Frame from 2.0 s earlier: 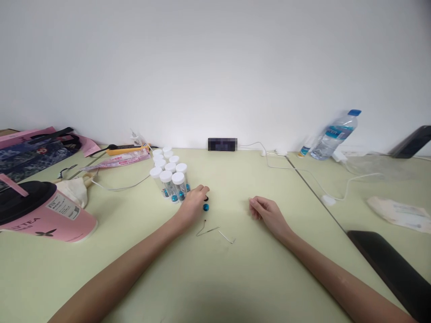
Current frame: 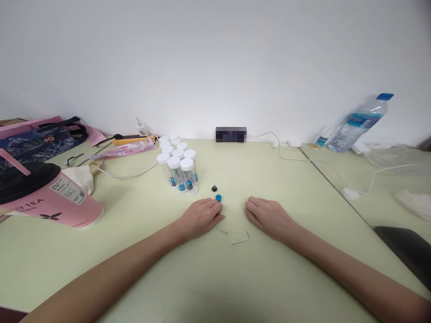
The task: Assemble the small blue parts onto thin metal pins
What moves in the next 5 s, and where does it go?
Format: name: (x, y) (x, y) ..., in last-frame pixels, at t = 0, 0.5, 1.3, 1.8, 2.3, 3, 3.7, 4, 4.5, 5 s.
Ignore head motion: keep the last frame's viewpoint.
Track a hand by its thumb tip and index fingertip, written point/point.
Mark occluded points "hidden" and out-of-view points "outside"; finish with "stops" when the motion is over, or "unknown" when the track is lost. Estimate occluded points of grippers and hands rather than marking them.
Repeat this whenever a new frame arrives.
round white plastic lid: (350, 193) (350, 193) (350, 193) (350, 193) (350, 193) (350, 193) (264, 192) (259, 192) (227, 212) (229, 213)
clear plastic tube: (283, 144) (283, 144) (283, 144) (283, 144) (266, 152) (231, 171) stops
left hand: (223, 216)/(217, 219) (217, 212)/(214, 218) (219, 213)/(213, 217) (220, 212)/(214, 215) (220, 212)/(214, 215) (217, 211)/(213, 215) (221, 215)/(212, 218) (222, 216)/(213, 218) (228, 219)/(229, 206) (229, 220)/(233, 207)
right hand: (246, 209)/(252, 217) (346, 190)/(337, 191) (330, 183)/(330, 186) (293, 137)/(296, 135) unknown

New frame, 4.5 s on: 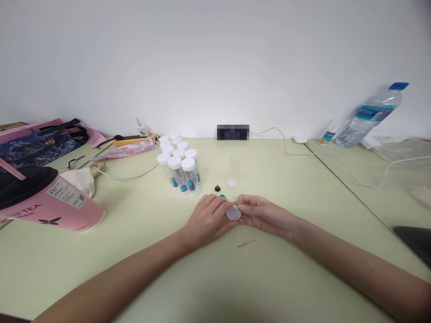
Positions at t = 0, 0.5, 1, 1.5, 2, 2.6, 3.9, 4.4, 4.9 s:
small blue metal base: (222, 196) (222, 196) (222, 196) (222, 199) (213, 200) (217, 206) (226, 220) (225, 220) (213, 206)
bent metal pin with red bead: (222, 229) (222, 229) (222, 229) (222, 229) (222, 229) (231, 224) (242, 206) (233, 221) (209, 199)
left hand: (234, 221)/(235, 207) (235, 222)/(239, 208) (219, 204)/(220, 206) (225, 202)/(225, 199) (214, 200)/(218, 195) (222, 213)/(219, 207) (231, 227)/(232, 220) (232, 225)/(231, 221) (216, 209)/(216, 207)
right hand: (243, 204)/(243, 209) (244, 198)/(244, 205) (241, 209)/(239, 216) (245, 198)/(244, 206) (225, 237)/(228, 237) (236, 218)/(233, 223) (239, 213)/(239, 223) (233, 218)/(236, 224) (267, 238)/(256, 242)

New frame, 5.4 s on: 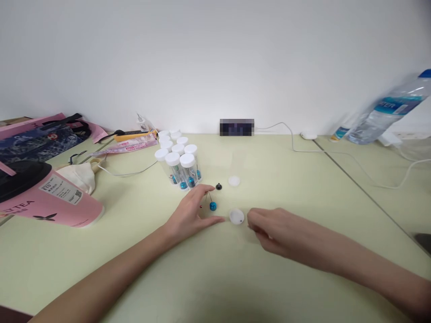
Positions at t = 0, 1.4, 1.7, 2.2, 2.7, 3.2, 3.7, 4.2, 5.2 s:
small silver hex key: hidden (248, 203) (248, 205) (242, 214) (241, 218) (241, 216) (241, 216) (249, 207) (243, 225)
round white plastic lid: (236, 217) (239, 218) (237, 217) (235, 216) (236, 217) (235, 216) (233, 215) (238, 214) (242, 204)
tiny dark screw: (240, 221) (238, 221) (236, 220) (236, 217) (236, 220) (235, 219) (235, 218) (242, 208) hidden
left hand: (219, 215)/(216, 190) (241, 227)/(245, 212) (242, 228)/(239, 213) (237, 222)/(237, 211) (237, 224)/(238, 213) (237, 223)/(236, 212) (239, 222)/(234, 212) (243, 222)/(240, 210) (214, 214)/(214, 203)
right hand: (264, 232)/(261, 239) (259, 206)/(251, 207) (263, 201)/(254, 200) (257, 215)/(248, 216) (256, 217)/(247, 219) (255, 219)/(246, 218) (254, 214)/(249, 216) (251, 203)/(255, 210) (242, 221)/(246, 229)

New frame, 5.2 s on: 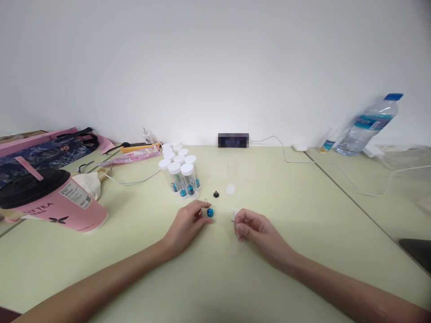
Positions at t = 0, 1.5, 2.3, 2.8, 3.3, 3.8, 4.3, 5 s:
small blue metal base: (210, 213) (218, 220) (217, 216) (220, 216) (220, 219) (220, 222) (219, 227) (215, 218)
bent metal pin with red bead: (205, 201) (224, 203) (214, 200) (223, 198) (222, 199) (225, 210) (220, 208) (213, 206)
left hand: (210, 218)/(211, 209) (225, 231)/(225, 222) (224, 225)/(229, 216) (223, 222)/(222, 218) (225, 229)/(218, 220) (224, 229)/(221, 228) (221, 231)/(228, 232) (223, 221)/(225, 225)
right hand: (235, 223)/(239, 231) (237, 228)/(240, 234) (237, 226)/(239, 231) (240, 225)/(240, 230) (241, 229)/(241, 233) (241, 231)/(240, 239) (231, 229)/(234, 237) (241, 222)/(233, 219)

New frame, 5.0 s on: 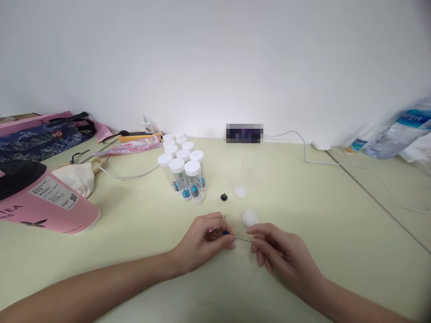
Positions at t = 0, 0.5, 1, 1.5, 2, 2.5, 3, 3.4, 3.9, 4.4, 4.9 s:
bent metal pin with red bead: (224, 218) (223, 213) (225, 220) (223, 210) (221, 208) (220, 206) (221, 210) (223, 213) (221, 207) (217, 202) (224, 209)
left hand: (236, 238)/(236, 241) (237, 238)/(236, 240) (236, 236)/(237, 238) (236, 232)/(235, 235) (235, 231)/(235, 235) (235, 229)/(234, 233) (236, 233)/(236, 235) (237, 235)/(237, 238) (236, 232)/(236, 236) (235, 229)/(234, 233) (241, 252)/(241, 248)
right hand: (257, 239)/(247, 234) (264, 248)/(247, 245) (253, 235)/(241, 230) (254, 239)/(254, 249) (257, 239)/(246, 237) (253, 246)/(240, 235) (256, 240)/(243, 230) (255, 245)/(239, 234) (253, 250)/(244, 244) (252, 242)/(248, 236) (258, 243)/(247, 240)

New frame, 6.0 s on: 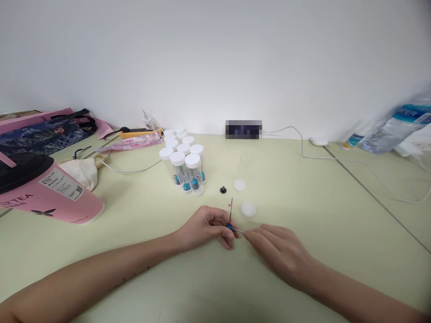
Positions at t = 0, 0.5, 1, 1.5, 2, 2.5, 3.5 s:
small blue metal base: (230, 227) (229, 231) (228, 231) (225, 226) (220, 213) (222, 212) (225, 210)
bent metal pin with red bead: (232, 205) (235, 205) (229, 239) (219, 210) (217, 195) (211, 189) hidden
small silver hex key: (239, 231) (240, 231) (240, 237) (240, 231) (245, 216) (244, 151) hidden
left hand: (236, 235)/(238, 233) (237, 234)/(236, 236) (233, 237)/(239, 239) (236, 231)/(236, 234) (232, 218)/(230, 220) (224, 205)/(233, 209) (230, 217)/(231, 210)
right hand: (255, 242)/(247, 240) (258, 245)/(246, 241) (244, 235)/(252, 251) (250, 233)/(239, 235) (255, 215)/(256, 227) (252, 144)/(249, 149) (225, 199)/(223, 197)

